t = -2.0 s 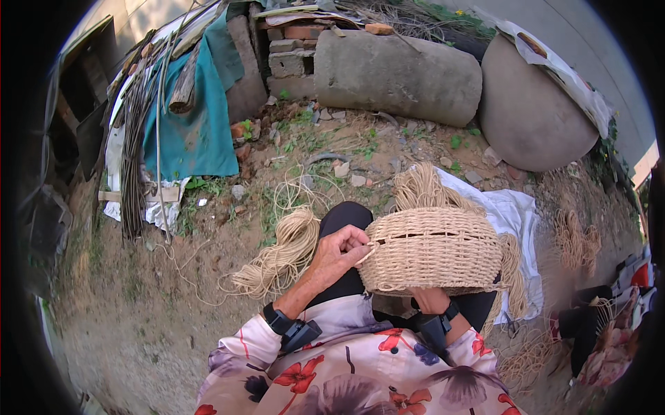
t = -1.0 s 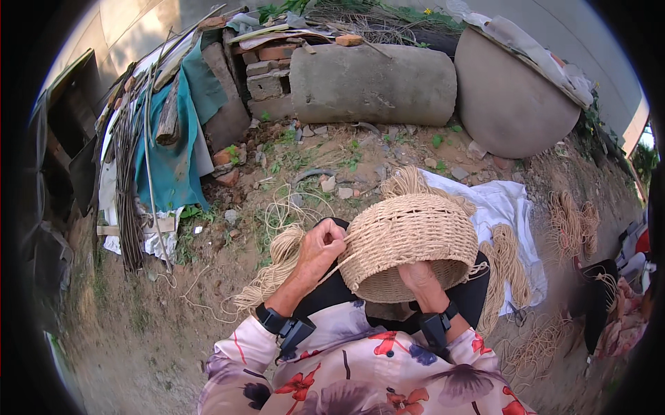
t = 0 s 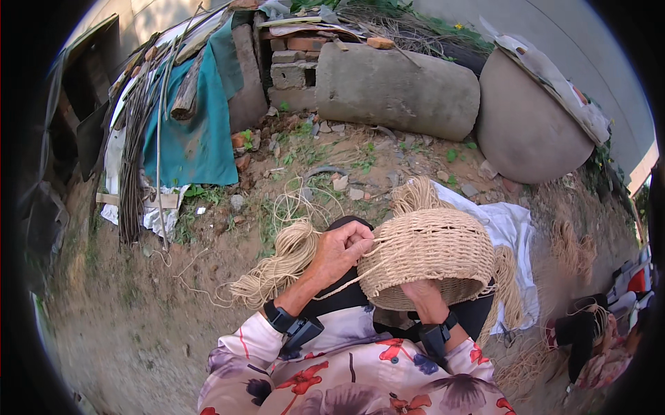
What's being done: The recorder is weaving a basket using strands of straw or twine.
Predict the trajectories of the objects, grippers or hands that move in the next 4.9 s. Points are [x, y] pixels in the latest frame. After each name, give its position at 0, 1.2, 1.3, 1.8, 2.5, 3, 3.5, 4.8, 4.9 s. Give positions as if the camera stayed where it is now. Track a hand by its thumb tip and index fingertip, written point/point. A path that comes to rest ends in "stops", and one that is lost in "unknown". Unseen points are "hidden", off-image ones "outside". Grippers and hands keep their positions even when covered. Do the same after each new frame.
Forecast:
woven straw basket: [427, 255] [429, 256] [429, 256] [436, 258] [446, 268] [444, 268] [440, 265] [409, 267] [406, 265]
working strand of twine: [362, 276] [365, 273] [367, 274] [398, 303] [374, 299] [321, 297] [319, 296] [421, 297] [420, 300]
left hand: [369, 242]/[368, 242] [391, 237]/[380, 233] [385, 238]/[377, 238] [387, 312]/[389, 300] [376, 275]/[372, 264] [384, 273]/[387, 264] [382, 268]/[382, 264] [386, 256]/[379, 254] [394, 254]/[390, 248]
right hand: [415, 254]/[402, 243] [404, 260]/[404, 247] [405, 262]/[405, 249] [411, 280]/[408, 264] [433, 302]/[429, 284] [438, 297]/[431, 280] [432, 297]/[426, 280] [423, 287]/[412, 273] [412, 281]/[404, 271]

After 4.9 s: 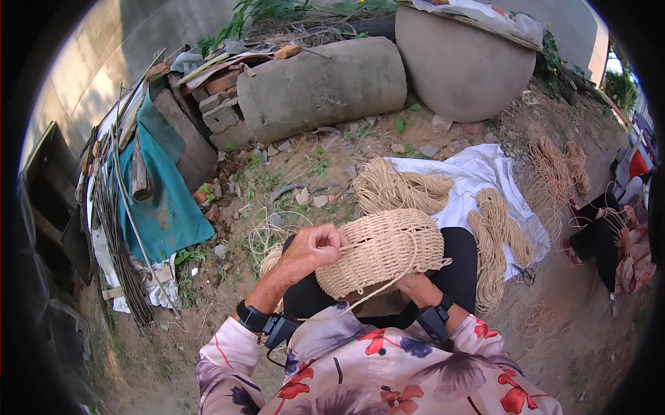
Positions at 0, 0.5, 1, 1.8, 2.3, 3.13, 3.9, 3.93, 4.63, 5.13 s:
working strand of twine: [382, 287] [373, 301] [378, 297] [366, 288] [296, 244] [265, 271] [205, 259] [203, 265] hidden hidden
left hand: [338, 254]/[332, 250] [312, 254]/[307, 253] [348, 249]/[334, 251] [321, 253]/[317, 243] [254, 250]/[249, 252] [217, 274]/[215, 268] [187, 298]/[182, 300] [194, 295]/[189, 295] [331, 252]/[328, 257] [332, 258]/[337, 248]
right hand: [388, 266]/[379, 259] [387, 275]/[381, 261] [380, 271]/[374, 261] [394, 310]/[366, 284] [491, 207]/[463, 182] [473, 214]/[452, 206] [442, 303]/[427, 306] [431, 305]/[417, 308] [388, 244]/[370, 247] [386, 241]/[361, 240]

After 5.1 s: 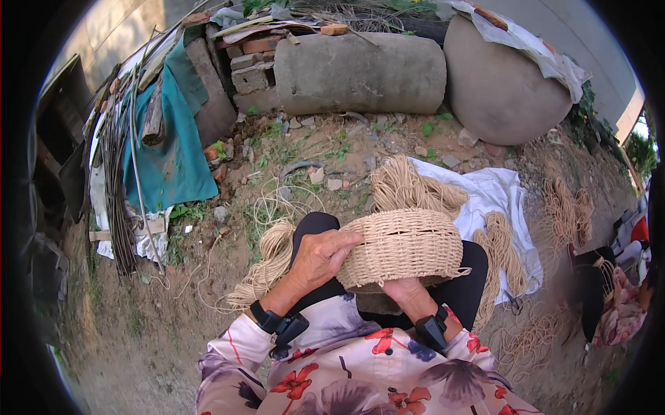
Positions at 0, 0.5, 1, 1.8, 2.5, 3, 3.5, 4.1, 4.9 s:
working strand of twine: hidden hidden hidden [357, 240] [355, 261] [347, 284] [352, 293] [348, 292] [370, 294]
left hand: [352, 246]/[360, 237] [345, 248]/[366, 238] [357, 247]/[358, 241] [353, 236]/[349, 239] [357, 246]/[353, 243] [337, 244]/[334, 243] [335, 245]/[335, 243] [345, 247]/[344, 247] [366, 235]/[369, 230]
right hand: [405, 240]/[379, 234] [401, 240]/[376, 233] [393, 253]/[383, 239] [390, 282]/[379, 269] [388, 282]/[381, 265] [384, 279]/[381, 262] [379, 268]/[374, 255] [392, 250]/[369, 245] [384, 258]/[372, 247]

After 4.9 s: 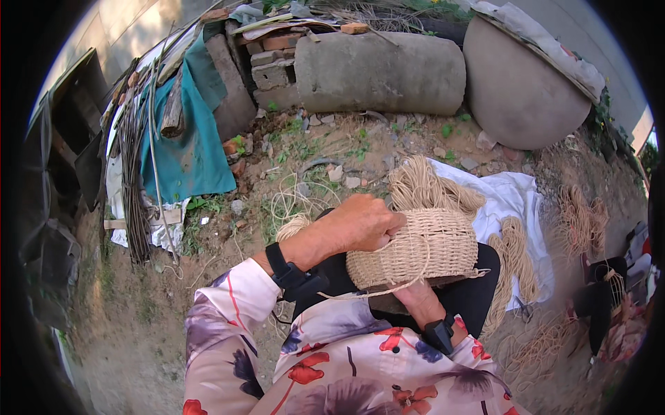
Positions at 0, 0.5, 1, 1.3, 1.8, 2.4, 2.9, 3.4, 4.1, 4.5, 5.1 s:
working strand of twine: [384, 292] [382, 295] [381, 298] [382, 301] [381, 299] [384, 299] [382, 299] [383, 296] [370, 284] [365, 278] [298, 253]
left hand: [383, 232]/[387, 227] [366, 228]/[366, 225] [356, 246]/[357, 242] [351, 247]/[350, 247] [364, 234]/[362, 231] [364, 232]/[366, 229] [375, 241]/[373, 237] [387, 245]/[379, 241] [364, 217]/[365, 205] [329, 235]/[325, 242] [385, 241]/[383, 235]

